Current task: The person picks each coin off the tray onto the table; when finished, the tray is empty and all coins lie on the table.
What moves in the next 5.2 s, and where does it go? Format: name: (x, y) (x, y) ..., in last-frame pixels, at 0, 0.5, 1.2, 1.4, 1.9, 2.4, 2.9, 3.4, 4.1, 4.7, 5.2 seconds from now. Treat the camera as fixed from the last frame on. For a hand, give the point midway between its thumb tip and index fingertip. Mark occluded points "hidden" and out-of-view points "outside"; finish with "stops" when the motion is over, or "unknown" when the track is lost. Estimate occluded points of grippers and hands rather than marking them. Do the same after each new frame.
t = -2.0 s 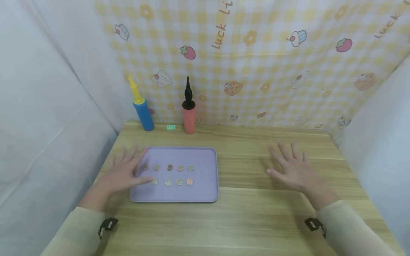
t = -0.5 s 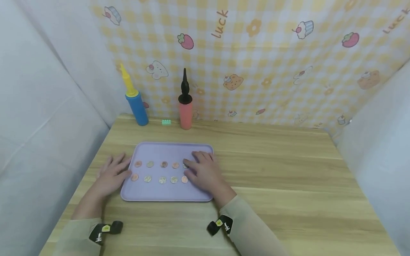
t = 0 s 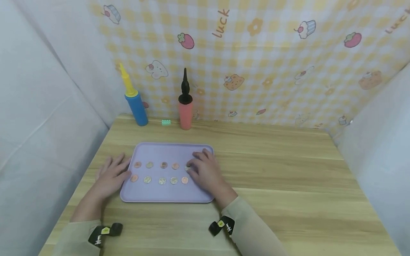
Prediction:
small silver coin: (188, 169) (190, 169) (187, 171) (188, 170) (192, 165) (198, 161) (214, 158) (222, 160) stops
right hand: (185, 169) (187, 170) (183, 172) (184, 172) (188, 165) (195, 161) (211, 159) (219, 161) (219, 161) (220, 160) (214, 158)

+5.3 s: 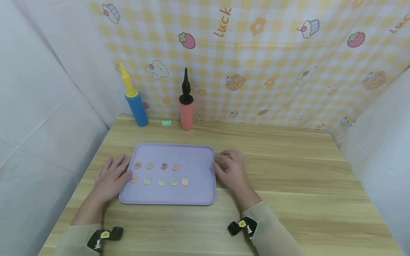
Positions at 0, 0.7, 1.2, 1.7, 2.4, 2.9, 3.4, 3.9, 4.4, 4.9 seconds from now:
copper coin: (184, 181) (184, 183) (189, 187) (191, 188) (188, 189) (190, 186) (195, 179) (211, 176) (225, 180) (222, 182)
right hand: (211, 162) (183, 187) (185, 188) (190, 189) (184, 193) (185, 189) (190, 179) (207, 178) (221, 183) (218, 186)

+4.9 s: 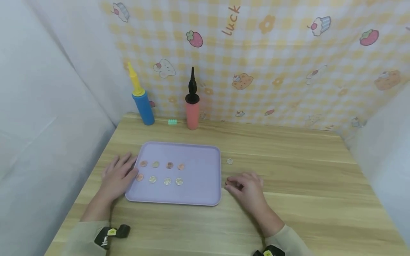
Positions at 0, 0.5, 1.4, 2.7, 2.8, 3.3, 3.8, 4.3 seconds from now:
right hand: (224, 187) (224, 186) (225, 182) (179, 180) (176, 181) (173, 185) (176, 187) (180, 187)

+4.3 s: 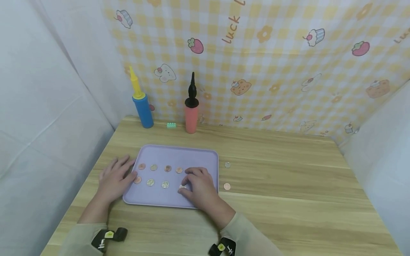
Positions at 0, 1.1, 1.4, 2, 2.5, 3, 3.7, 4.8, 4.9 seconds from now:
silver coin: (183, 187) (181, 185) (184, 181) (186, 180) (202, 171) (235, 161) (241, 167) (244, 165) (244, 166)
right hand: (178, 189) (176, 187) (177, 183) (179, 181) (195, 173) (230, 162) (239, 166) (242, 163) (242, 162)

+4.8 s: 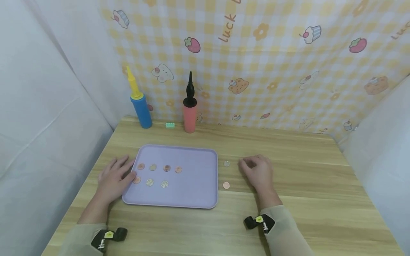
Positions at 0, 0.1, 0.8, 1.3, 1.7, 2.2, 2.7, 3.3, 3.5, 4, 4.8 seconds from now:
copper coin: (178, 169) (178, 169) (178, 169) (178, 169) (177, 171) (181, 177) (181, 177) (180, 177) (182, 173) (181, 178) (192, 176)
right hand: (240, 162) (241, 161) (210, 160) (177, 171) (174, 174) (176, 178) (177, 180) (175, 179) (176, 174) (176, 179) (187, 176)

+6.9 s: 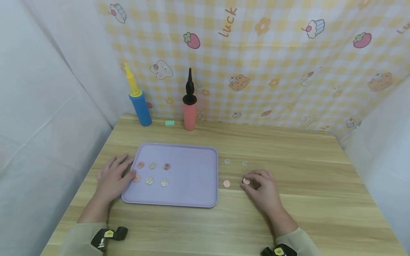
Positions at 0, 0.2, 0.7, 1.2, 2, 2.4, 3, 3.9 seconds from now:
right hand: (242, 183) (241, 185) (243, 185) (243, 184) (231, 174) (206, 173) (176, 179) (155, 182)

